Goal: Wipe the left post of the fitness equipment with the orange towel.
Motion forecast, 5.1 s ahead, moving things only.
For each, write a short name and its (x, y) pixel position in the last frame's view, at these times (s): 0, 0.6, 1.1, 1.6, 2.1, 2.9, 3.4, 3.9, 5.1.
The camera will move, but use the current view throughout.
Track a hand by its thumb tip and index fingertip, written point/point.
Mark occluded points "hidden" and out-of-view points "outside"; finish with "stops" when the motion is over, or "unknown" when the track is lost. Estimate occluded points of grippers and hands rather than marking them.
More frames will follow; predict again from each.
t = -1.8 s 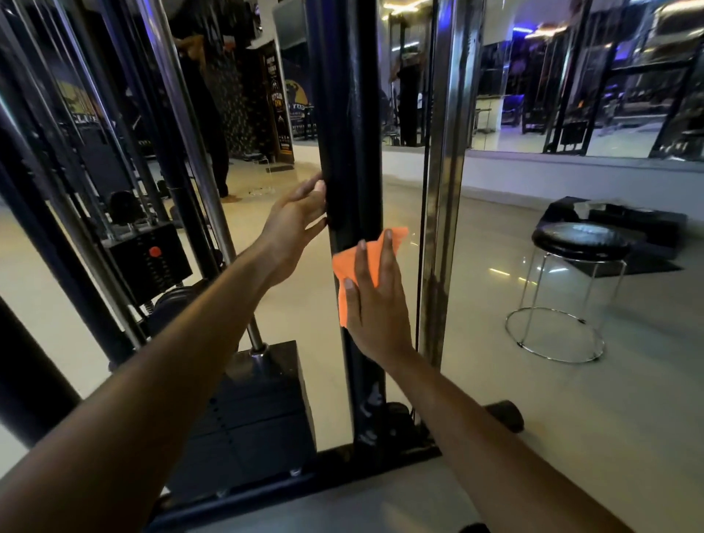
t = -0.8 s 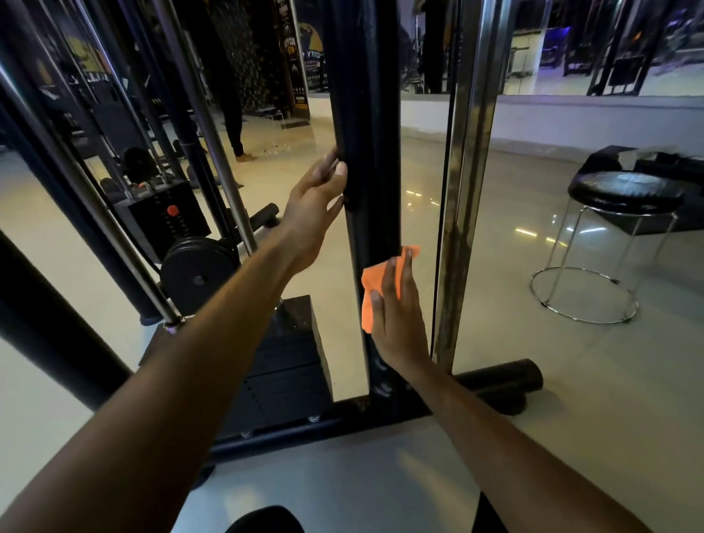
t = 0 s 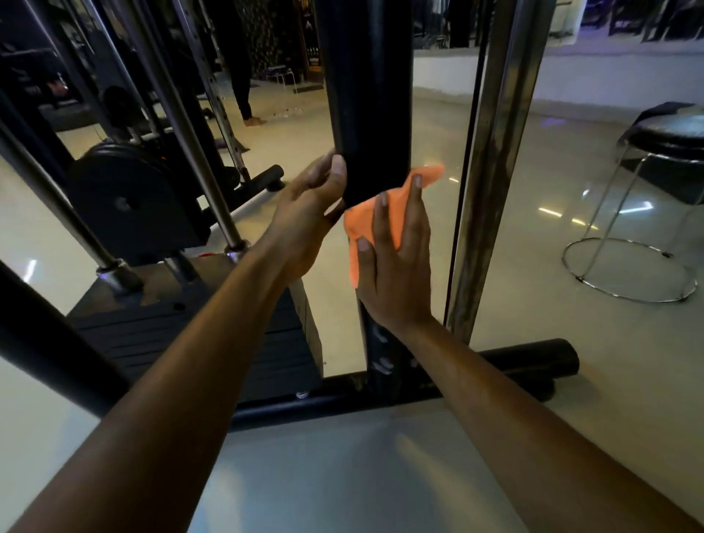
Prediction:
orange towel: (382, 219) (381, 259) (381, 273) (380, 277) (381, 279) (388, 334) (389, 334) (400, 351) (419, 377)
left hand: (341, 170)/(355, 164) (342, 197)/(361, 188) (341, 195)/(355, 182) (343, 228)/(349, 209) (344, 244)/(348, 224) (357, 288)/(363, 268) (360, 304)/(363, 283) (363, 325)/(372, 308) (366, 349)/(369, 334)
right hand: (361, 235)/(392, 188) (364, 269)/(388, 224) (367, 285)/(389, 243) (367, 287)/(391, 243) (366, 290)/(393, 249) (379, 348)/(393, 309) (375, 344)/(395, 312) (381, 360)/(408, 334) (388, 396)/(412, 374)

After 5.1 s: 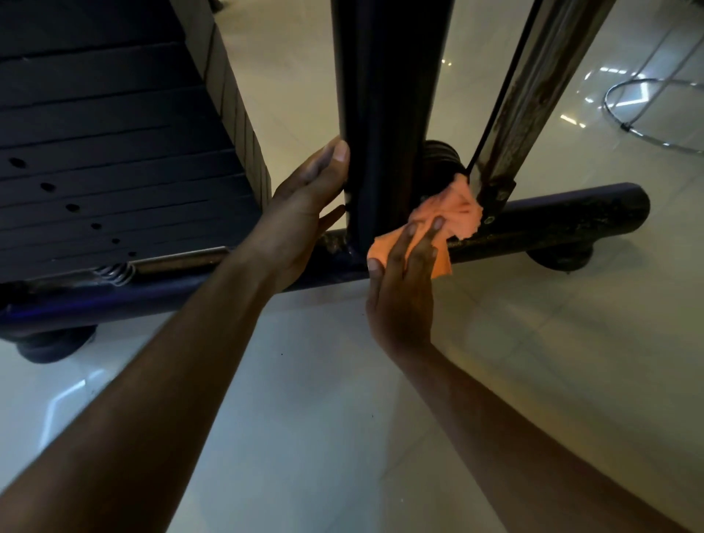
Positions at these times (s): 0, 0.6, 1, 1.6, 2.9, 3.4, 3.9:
orange towel: (429, 227) (427, 229) (419, 242) (411, 258) (420, 245) (431, 254) hidden
left hand: (349, 158)/(354, 143) (348, 172)/(368, 165) (349, 171)/(367, 168) (348, 172)/(361, 170) (356, 190)/(375, 186) (370, 254)/(354, 243) unknown
right hand: (378, 258)/(418, 223) (376, 255)/(418, 218) (368, 270)/(411, 233) (341, 274)/(401, 253) (383, 260)/(412, 227) (419, 279)/(418, 240) unknown

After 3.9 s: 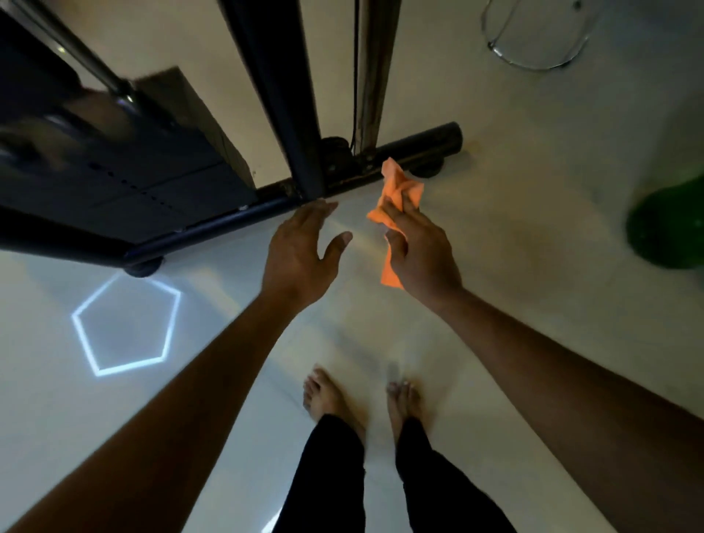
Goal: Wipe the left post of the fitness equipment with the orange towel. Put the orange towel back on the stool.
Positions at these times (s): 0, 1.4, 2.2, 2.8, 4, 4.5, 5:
orange towel: (395, 209) hidden outside outside hidden hidden outside

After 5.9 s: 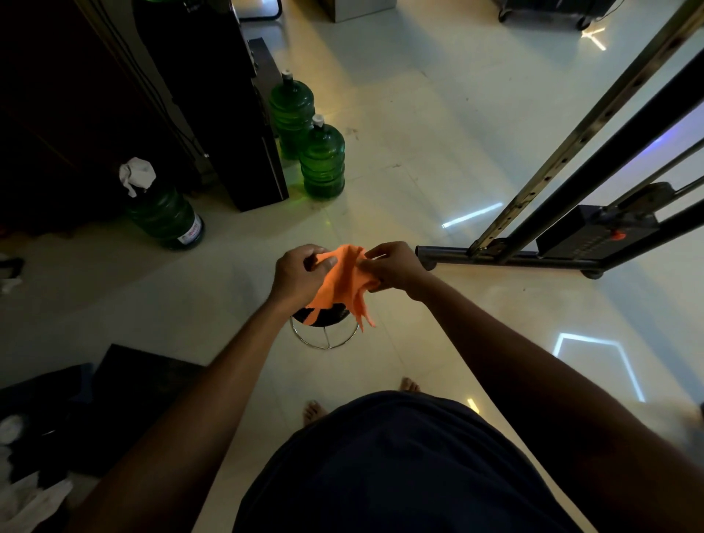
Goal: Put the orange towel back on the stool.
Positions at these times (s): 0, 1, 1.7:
orange towel: (343, 280) (309, 282) (323, 294)
left hand: (332, 258)/(327, 255) (282, 278)/(280, 282) (304, 304)/(299, 301)
right hand: (357, 265)/(366, 264) (319, 272)/(324, 272) (333, 293)/(346, 281)

